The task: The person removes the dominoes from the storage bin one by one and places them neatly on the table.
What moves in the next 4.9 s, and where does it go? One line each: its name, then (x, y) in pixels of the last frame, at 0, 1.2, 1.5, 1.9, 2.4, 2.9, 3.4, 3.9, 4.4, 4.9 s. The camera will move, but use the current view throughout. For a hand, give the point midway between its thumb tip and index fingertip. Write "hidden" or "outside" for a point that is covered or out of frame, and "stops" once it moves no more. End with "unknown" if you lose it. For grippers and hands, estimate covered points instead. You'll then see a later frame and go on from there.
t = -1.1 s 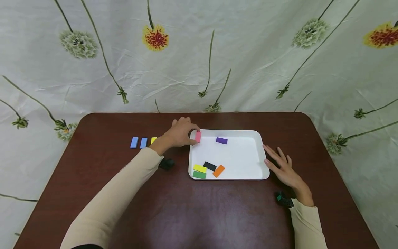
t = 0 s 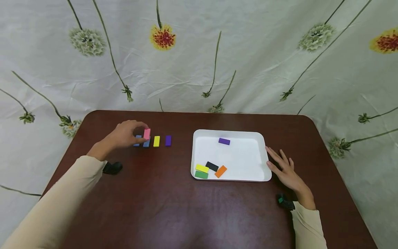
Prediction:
pink domino: (147, 134) (128, 139) stops
left hand: (140, 135) (121, 140) (121, 139) (128, 134) (163, 128) (192, 132) (216, 133) (218, 137) (220, 139) (218, 143)

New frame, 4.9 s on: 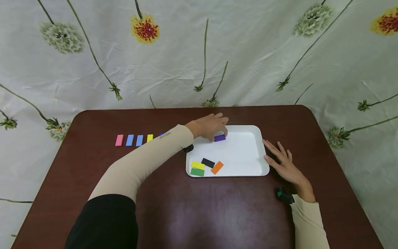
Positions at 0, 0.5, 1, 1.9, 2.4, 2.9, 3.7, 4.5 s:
purple domino: (220, 138) (215, 130) (195, 126) (132, 137) (112, 153) (113, 157) (114, 157) hidden
left hand: (213, 139) (208, 132) (187, 128) (124, 139) (104, 156) (106, 159) (109, 155) (161, 146)

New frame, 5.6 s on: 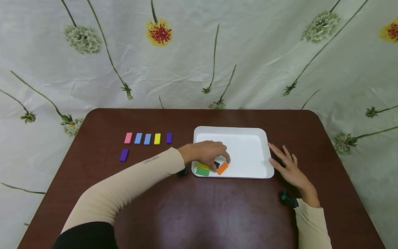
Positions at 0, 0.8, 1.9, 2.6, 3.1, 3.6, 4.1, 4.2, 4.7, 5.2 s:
orange domino: (223, 168) (224, 167) (180, 144) (139, 151) (132, 154) stops
left hand: (214, 168) (215, 167) (172, 144) (133, 151) (127, 155) (126, 155) (129, 150) (134, 148) (171, 148) (200, 156)

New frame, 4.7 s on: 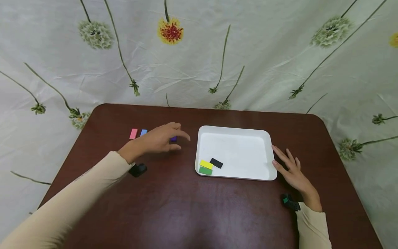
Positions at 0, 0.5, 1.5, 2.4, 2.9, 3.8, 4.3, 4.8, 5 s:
black domino: (216, 163) (216, 163) (217, 162) (217, 156) (210, 150) (162, 143) (150, 149) stops
left hand: (177, 146) (205, 155) (209, 161) (210, 157) (202, 152) (157, 144) (143, 150) stops

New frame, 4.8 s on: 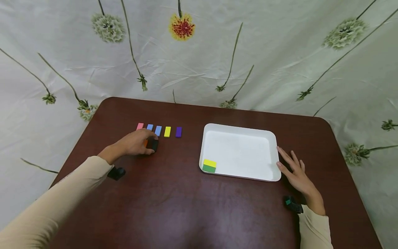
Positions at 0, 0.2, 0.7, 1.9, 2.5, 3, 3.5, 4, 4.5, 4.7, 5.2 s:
yellow domino: (210, 163) (210, 163) (210, 163) (211, 163) (214, 159) (214, 159) (212, 148) (187, 138) (165, 142) (165, 145) (165, 146)
left hand: (148, 145) (148, 145) (171, 142) (203, 164) (206, 159) (207, 159) (203, 149) (179, 139) (156, 142) (157, 145) (157, 147)

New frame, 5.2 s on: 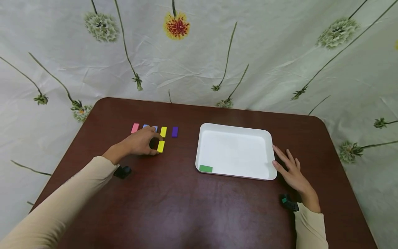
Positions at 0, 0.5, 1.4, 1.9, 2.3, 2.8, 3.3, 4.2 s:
green domino: (206, 169) (206, 169) (206, 169) (206, 168) (208, 168) (208, 165) (212, 160) (175, 145)
left hand: (153, 147) (152, 148) (197, 161) (199, 168) (202, 169) (201, 166) (203, 161) (168, 146)

